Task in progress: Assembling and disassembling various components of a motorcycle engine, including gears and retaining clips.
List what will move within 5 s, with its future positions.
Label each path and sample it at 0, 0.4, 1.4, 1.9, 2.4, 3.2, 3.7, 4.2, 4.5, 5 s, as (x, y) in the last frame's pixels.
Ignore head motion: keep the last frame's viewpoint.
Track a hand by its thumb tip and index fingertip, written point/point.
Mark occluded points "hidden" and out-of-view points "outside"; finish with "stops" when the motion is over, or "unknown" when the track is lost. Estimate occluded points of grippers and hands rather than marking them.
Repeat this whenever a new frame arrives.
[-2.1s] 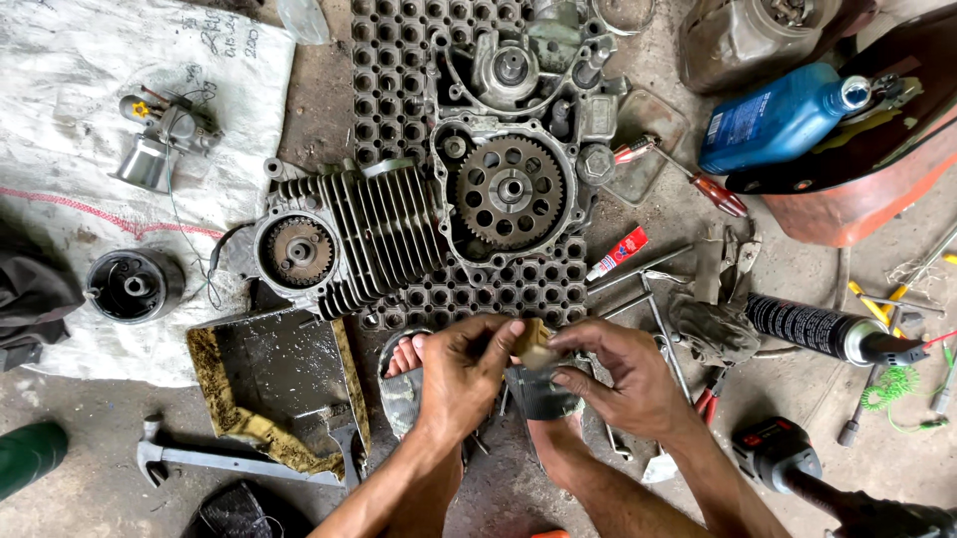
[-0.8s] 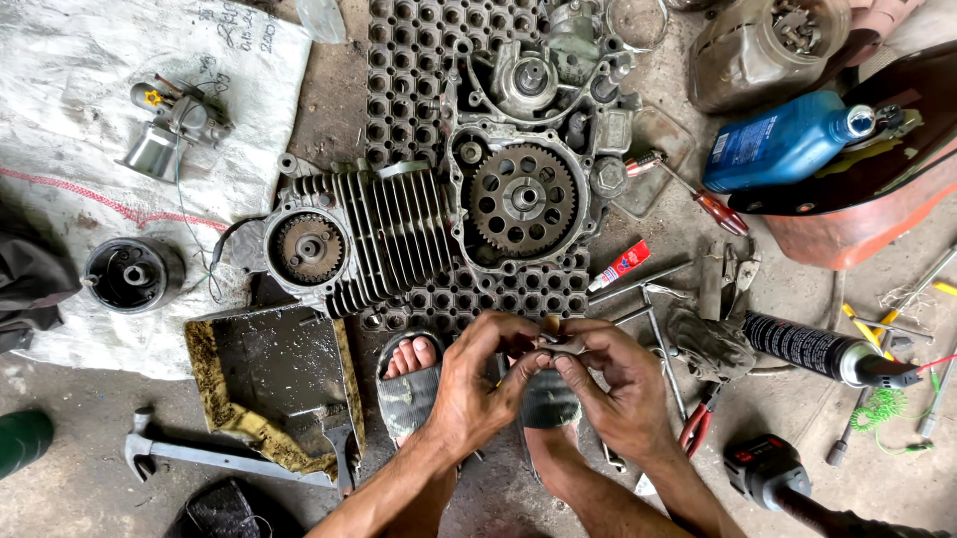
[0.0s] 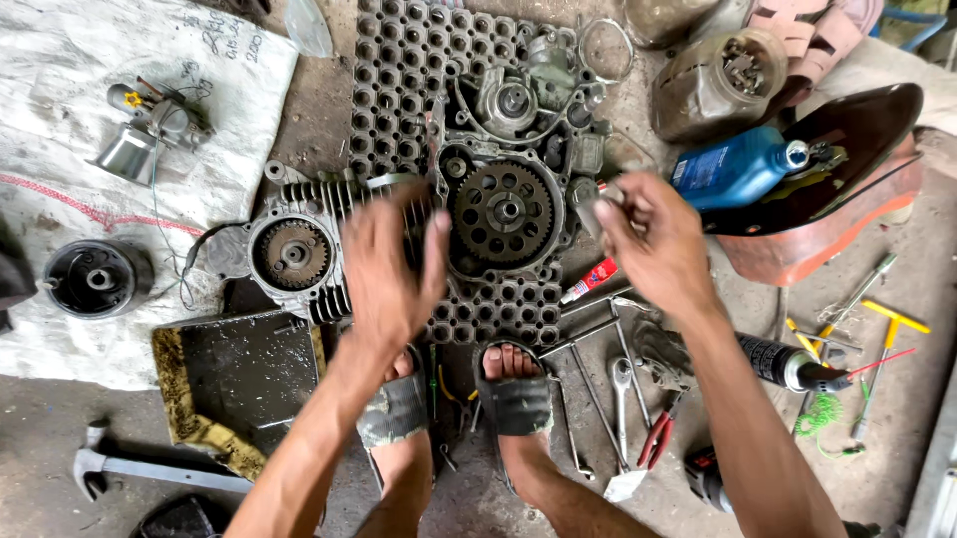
small folded piece of sandpaper: (610, 196) (576, 201) (562, 228) (564, 211) (567, 189) (562, 194) (562, 207) (562, 222) (560, 228) (559, 217)
left hand: (444, 220)/(428, 186) (461, 199)/(416, 157) (454, 199)/(419, 171) (451, 199)/(418, 173) (454, 207)/(420, 181) (454, 205)/(419, 178) (451, 196)/(419, 171) (448, 194)/(416, 172) (448, 195)/(417, 175) (449, 199)/(410, 166)
right hand: (596, 211)/(596, 210) (565, 210)/(576, 215) (553, 220)/(567, 230) (555, 215)/(574, 221) (549, 209)/(572, 213) (551, 209)/(567, 216) (554, 216)/(572, 221) (551, 219)/(569, 228) (552, 226)/(567, 234) (557, 206)/(572, 224)

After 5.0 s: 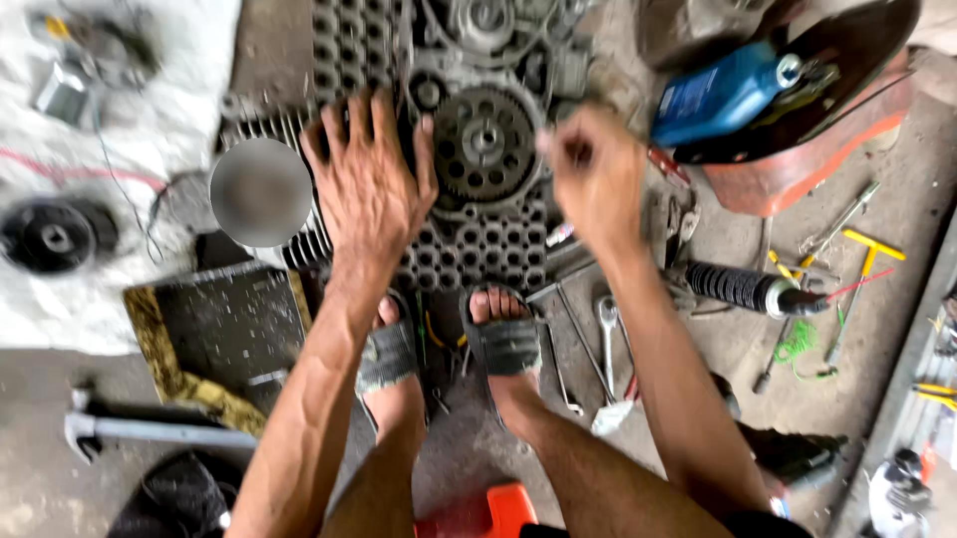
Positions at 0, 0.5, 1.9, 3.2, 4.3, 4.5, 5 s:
small folded piece of sandpaper: (544, 138) (545, 110) (556, 146) (557, 116) (523, 160) (534, 171) (532, 165)
right hand: (541, 126)/(558, 145) (539, 121)/(560, 142) (553, 144)/(554, 139) (546, 140)/(551, 137) (513, 173)/(525, 177) (524, 178)/(533, 188) (522, 177)/(530, 190)

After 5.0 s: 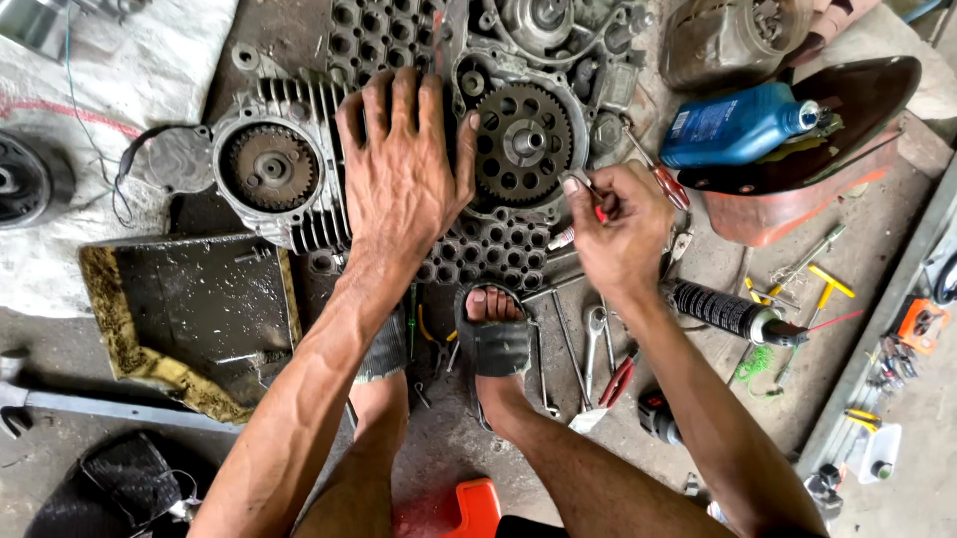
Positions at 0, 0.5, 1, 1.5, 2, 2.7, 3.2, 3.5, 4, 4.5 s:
small folded piece of sandpaper: (573, 178) (547, 201) (556, 192) (586, 153) (560, 246) (531, 233) stops
red-handled pliers: (619, 378) (619, 378) (619, 378) (619, 378) (619, 378) (619, 378) (619, 378) (633, 374) (666, 359) (731, 181)
left hand: (470, 119)/(427, 76) (470, 115)/(428, 73) (473, 119)/(430, 80) (473, 118)/(428, 80) (480, 118)/(435, 82) (495, 116)/(456, 82) (503, 120)/(450, 101) (502, 125)/(448, 106) (608, 275)/(613, 217) (639, 221)/(690, 148)
right hand: (562, 189)/(568, 204) (558, 185)/(560, 188) (566, 191)/(575, 197) (576, 168)/(581, 186) (570, 247)/(569, 245) (437, 327)/(435, 335) (561, 308)/(562, 313) (619, 380)/(624, 391) (659, 372)/(663, 380) (751, 206)/(826, 140)

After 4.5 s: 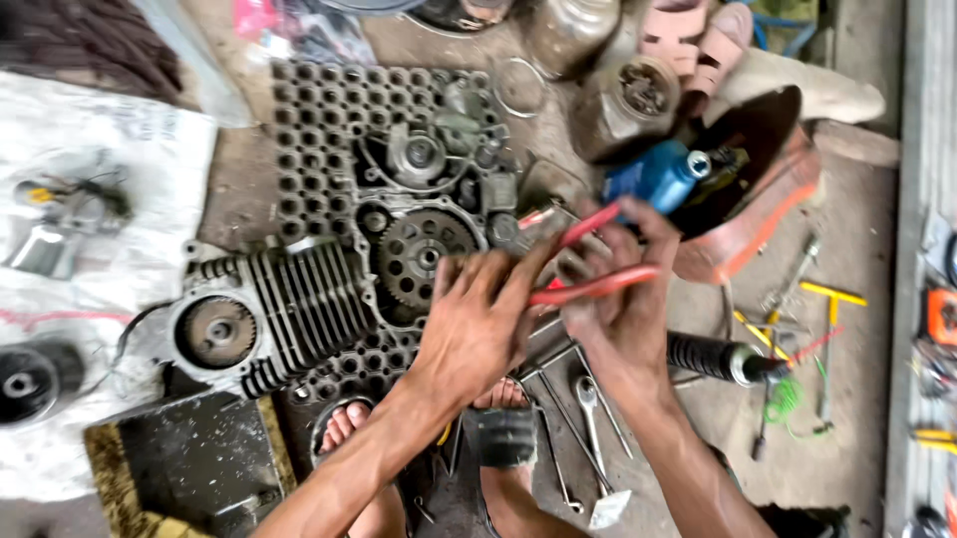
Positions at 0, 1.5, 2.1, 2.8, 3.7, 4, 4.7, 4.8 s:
small folded piece of sandpaper: (505, 318) (505, 318) (505, 318) (505, 318) (511, 319) (491, 265) (491, 233) (482, 273)
red-handled pliers: (576, 263) (452, 226) (442, 224) (558, 321) (538, 404) (533, 426) stops
left hand: (530, 307)/(544, 241) (376, 184)/(371, 153) (368, 186)/(358, 152) (368, 181)/(365, 168) (355, 176)/(364, 143) (346, 180)/(356, 146) (335, 182)/(353, 161) (331, 179)/(350, 168)
right hand: (582, 285)/(634, 216) (510, 193)/(513, 164) (514, 178)/(515, 148) (571, 300)/(566, 298) (497, 324)/(500, 319) (482, 268)/(488, 265) (465, 263)/(478, 269) (463, 278)/(475, 282)

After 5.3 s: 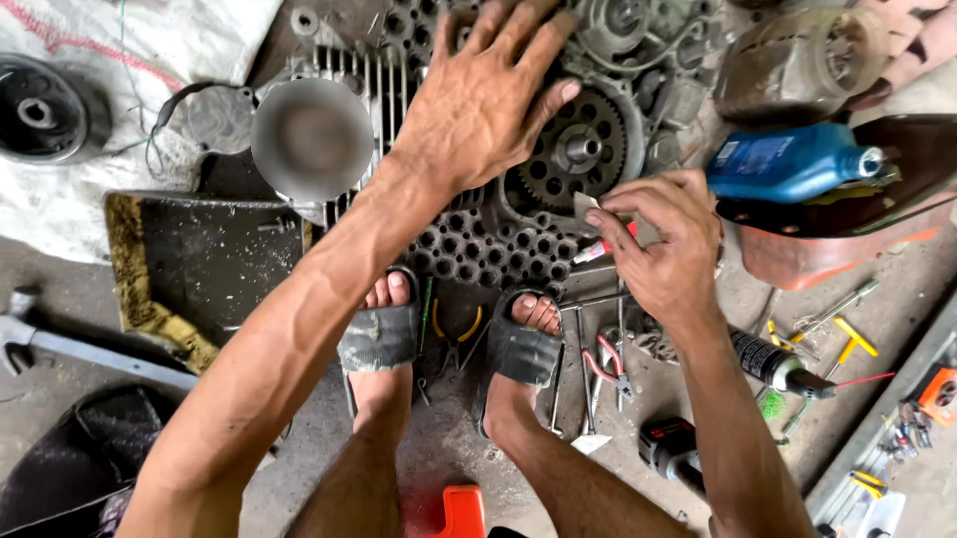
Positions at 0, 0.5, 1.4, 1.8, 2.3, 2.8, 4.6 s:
small folded piece of sandpaper: (586, 209) (522, 204) (517, 201) (564, 199) (526, 191) (601, 196) (492, 200)
left hand: (576, 84)/(571, 17) (539, 30)/(532, 16) (541, 38)/(519, 48) (550, 36)/(531, 34) (549, 44)/(526, 34) (546, 43)/(521, 20) (421, 49)/(395, 39)
right hand: (574, 215)/(594, 214) (527, 217)/(548, 209) (529, 207)/(547, 207) (562, 210)/(573, 214) (543, 204)/(557, 202) (585, 206)/(593, 214) (481, 200)/(497, 200)

